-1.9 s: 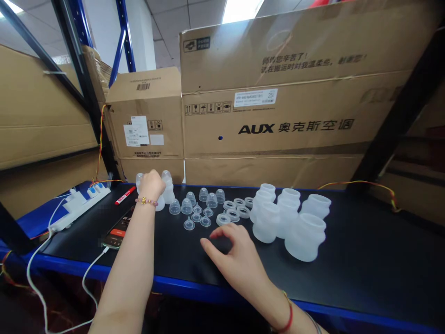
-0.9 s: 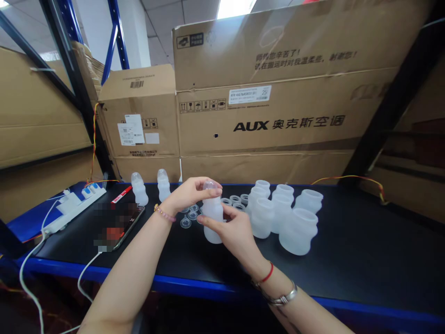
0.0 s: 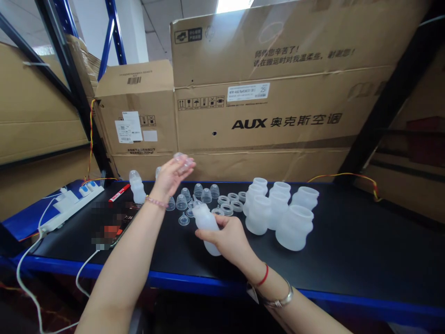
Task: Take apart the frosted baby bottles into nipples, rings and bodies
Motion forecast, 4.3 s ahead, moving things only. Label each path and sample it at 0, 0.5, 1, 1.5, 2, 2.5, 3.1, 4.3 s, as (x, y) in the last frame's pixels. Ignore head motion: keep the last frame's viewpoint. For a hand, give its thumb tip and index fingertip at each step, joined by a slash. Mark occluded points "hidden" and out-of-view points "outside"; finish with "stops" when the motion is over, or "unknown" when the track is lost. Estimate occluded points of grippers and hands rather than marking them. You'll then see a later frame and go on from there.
frosted bottle body: (210, 234) (222, 221) (220, 221) stops
clear dome cap: (181, 161) (181, 177) (176, 208) (180, 211) stops
frosted screw ring: (202, 212) (223, 195) (219, 195) (218, 195) stops
clear silicone nipple: (196, 202) (223, 185) (218, 185) (217, 188) (216, 189) stops
left hand: (191, 162)/(190, 162) (187, 185)/(183, 178) (183, 208)/(180, 197) (215, 187)/(221, 184) (228, 198)/(224, 194) (224, 194)/(222, 189) (220, 194)/(224, 191) (219, 199)/(225, 190)
right hand: (198, 224)/(202, 221) (209, 209)/(212, 210) (207, 210)/(211, 212) (206, 211)/(208, 211) (206, 214)/(210, 213) stops

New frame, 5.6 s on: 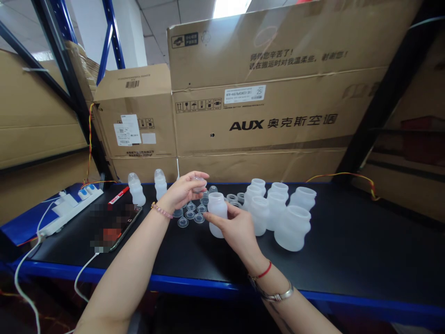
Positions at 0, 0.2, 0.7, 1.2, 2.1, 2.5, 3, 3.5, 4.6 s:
frosted bottle body: (218, 217) (218, 216) (221, 209) (231, 213) (241, 202) stops
frosted screw ring: (198, 186) (202, 194) (210, 194) (218, 201) (212, 202) (214, 203) (213, 206) (202, 200) (201, 200)
clear silicone nipple: (197, 178) (200, 187) hidden hidden (210, 201) (211, 199) (212, 197) (202, 198) (201, 198)
left hand: (209, 184)/(208, 179) (215, 197)/(215, 190) (217, 202)/(214, 195) (227, 208)/(224, 197) (217, 189)/(224, 196) (224, 206)/(223, 196) (212, 196)/(214, 198) (208, 199)/(207, 191) (199, 198)/(203, 193)
right hand: (206, 213)/(208, 207) (206, 213)/(209, 206) (212, 212)/(220, 200) (223, 212)/(225, 219) (217, 200)/(212, 217) (213, 195)/(212, 205) (212, 191)/(220, 204) (199, 188)/(211, 205) (198, 199)/(210, 208)

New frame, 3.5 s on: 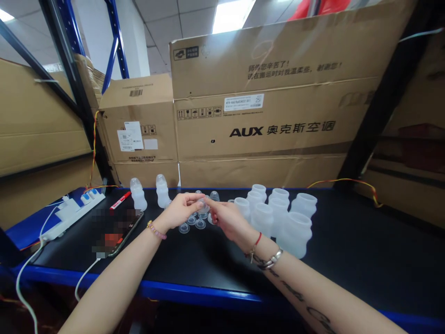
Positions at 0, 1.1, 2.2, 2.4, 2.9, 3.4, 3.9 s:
frosted screw ring: (203, 206) (203, 205) (200, 212) (198, 208) (197, 211) (178, 214) (173, 222)
clear silicone nipple: (203, 203) (202, 203) (198, 209) (197, 207) (196, 210) (177, 214) (171, 228)
left hand: (210, 205)/(208, 197) (201, 204)/(205, 198) (198, 208)/(201, 204) (200, 206)/(202, 202) (208, 210)/(208, 200) (176, 214)/(185, 212) (168, 222)/(176, 221)
right hand: (200, 194)/(212, 211) (200, 204)/(211, 213) (202, 204)/(202, 217) (205, 201)/(205, 209) (208, 201)/(218, 207) (211, 202)/(220, 213) (211, 204)/(212, 211)

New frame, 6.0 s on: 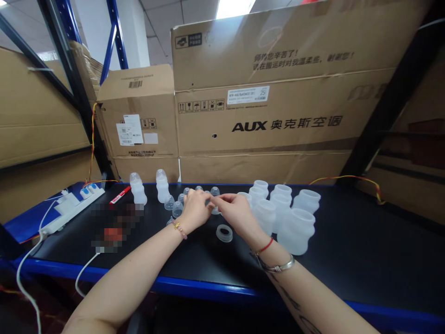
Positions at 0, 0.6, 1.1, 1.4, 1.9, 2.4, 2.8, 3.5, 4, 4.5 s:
clear silicone nipple: (212, 205) (208, 197) (210, 198) (210, 202) (207, 206) (201, 203) (201, 201) (201, 201) (203, 199) (204, 197)
left hand: (212, 203)/(213, 203) (208, 190)/(206, 195) (208, 191)/(207, 194) (212, 200)/(213, 199) (207, 207)/(209, 205) (202, 204)/(205, 200) (203, 206)/(211, 202) (202, 202)/(197, 195) (203, 200)/(202, 193) (200, 193)/(208, 193)
right hand: (212, 197)/(212, 206) (211, 192)/(219, 209) (212, 191)/(223, 202) (208, 193)/(219, 204) (205, 201)/(210, 213) (204, 200)/(215, 211) (205, 199)/(218, 206) (204, 198)/(217, 204) (205, 194)/(217, 202) (208, 191)/(221, 197)

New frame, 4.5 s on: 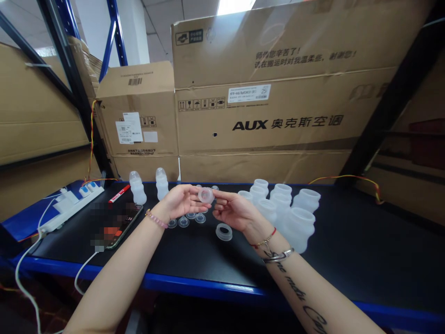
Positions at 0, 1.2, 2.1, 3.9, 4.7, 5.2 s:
frosted screw ring: (206, 196) (216, 182) (212, 186) (213, 187) (204, 195) (214, 215)
left hand: (200, 192)/(208, 192) (202, 196)/(206, 187) (209, 198)/(212, 191) (201, 192)/(204, 185) (204, 190)/(201, 203) (215, 210)/(212, 216)
right hand: (208, 190)/(221, 196) (221, 176)/(235, 188) (215, 181)/(227, 189) unknown

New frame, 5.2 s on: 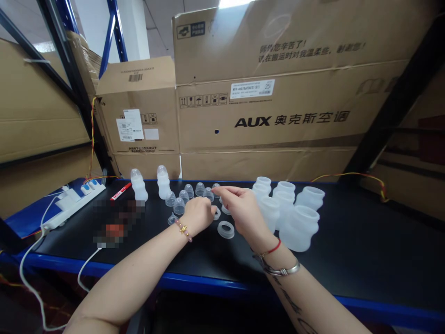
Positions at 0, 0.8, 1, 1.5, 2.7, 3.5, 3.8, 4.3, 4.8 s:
frosted bottle with ring and nipple: (164, 186) (164, 186) (164, 186) (164, 186) (207, 203) (210, 199) (217, 197) (220, 197) (214, 203)
clear dome cap: (162, 171) (162, 171) (162, 171) (162, 171) (199, 178) (194, 178) (164, 165) (166, 182) hidden
left hand: (217, 208)/(213, 213) (206, 211)/(198, 213) (207, 206)/(205, 205) (216, 211)/(218, 211) (211, 187)/(203, 172) (206, 178)/(204, 177) (170, 159)/(172, 159) (171, 186)/(167, 180) (193, 174)/(196, 172)
right hand: (215, 187)/(213, 192) (214, 203)/(211, 206) (214, 203)/(213, 211) (214, 196)/(210, 202) (194, 206)/(202, 194) (202, 205)/(201, 200) (210, 204)/(209, 198) (211, 195)/(212, 193) (203, 203)/(205, 201)

